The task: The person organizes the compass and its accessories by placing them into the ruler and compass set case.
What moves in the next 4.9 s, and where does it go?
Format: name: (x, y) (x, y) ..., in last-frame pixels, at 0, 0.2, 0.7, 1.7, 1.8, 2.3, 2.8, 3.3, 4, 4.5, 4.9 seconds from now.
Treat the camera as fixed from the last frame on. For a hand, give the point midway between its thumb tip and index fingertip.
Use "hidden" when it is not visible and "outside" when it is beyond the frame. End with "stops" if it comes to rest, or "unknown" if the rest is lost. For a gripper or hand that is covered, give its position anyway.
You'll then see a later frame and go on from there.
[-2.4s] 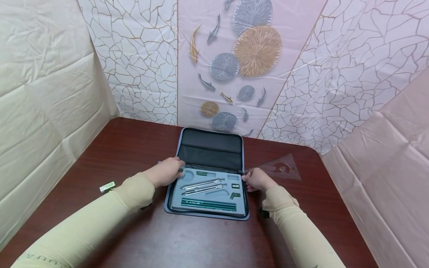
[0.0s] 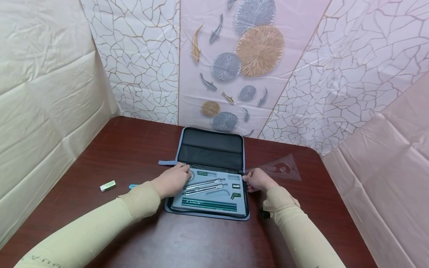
white and green eraser: (108, 185) (108, 185) (108, 185) (114, 184) (114, 184) (113, 184) (113, 184) (115, 182) (172, 168) (204, 168) (219, 172)
left hand: (193, 177) (192, 177) (167, 176) (123, 184) (122, 184) (119, 184) (117, 183) (120, 181) (177, 167) (209, 165) (230, 168)

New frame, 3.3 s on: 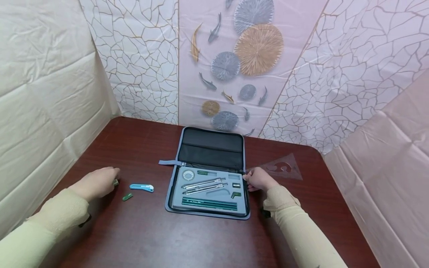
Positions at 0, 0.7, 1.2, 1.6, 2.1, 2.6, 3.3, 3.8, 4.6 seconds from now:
white and green eraser: (116, 182) (172, 168) (203, 168) (219, 171) (237, 176) hidden hidden (238, 177) (234, 177)
left hand: (120, 181) (177, 166) (209, 165) (230, 167) (241, 172) (243, 174) (241, 179) (239, 182) (209, 183)

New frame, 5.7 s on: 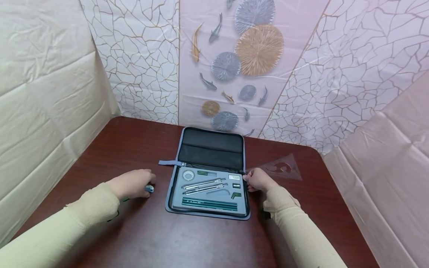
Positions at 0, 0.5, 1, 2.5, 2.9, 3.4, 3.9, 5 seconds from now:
blue utility knife: (149, 188) (150, 189) (152, 182) (175, 178) (188, 180) (204, 187) (216, 192) (226, 193)
left hand: (156, 190) (154, 190) (155, 183) (180, 178) (193, 179) (208, 186) (221, 189) (230, 191)

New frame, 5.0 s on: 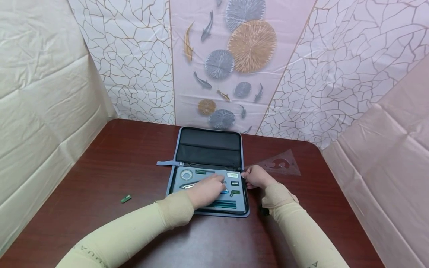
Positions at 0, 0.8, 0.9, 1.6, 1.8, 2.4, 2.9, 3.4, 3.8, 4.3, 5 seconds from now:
left hand: (227, 189) (227, 190) (228, 190) (215, 189) (199, 186) (160, 189) (139, 193) (135, 196) (133, 198) (133, 198) (141, 195)

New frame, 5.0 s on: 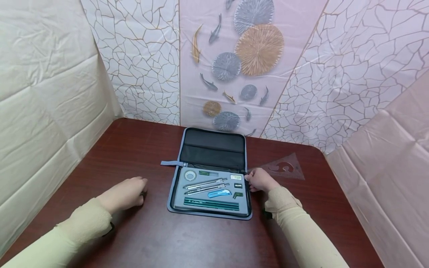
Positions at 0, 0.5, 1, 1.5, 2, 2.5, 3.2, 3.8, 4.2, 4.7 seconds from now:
left hand: (146, 194) (171, 178) (193, 172) (214, 174) (221, 175) (223, 173) (222, 175) (214, 173) (193, 164) (185, 160)

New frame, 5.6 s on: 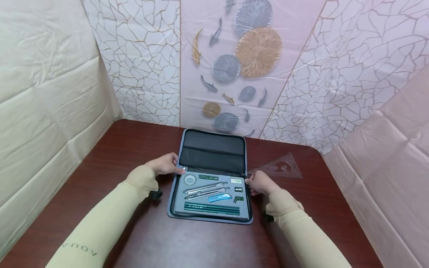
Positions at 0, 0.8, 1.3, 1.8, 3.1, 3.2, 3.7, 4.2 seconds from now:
clear plastic set square: (284, 167) (275, 166) (275, 167) (275, 171) (282, 178) stops
right hand: (251, 182) (275, 163) (276, 166) (278, 171) (286, 178) (285, 179) (284, 183) (287, 178)

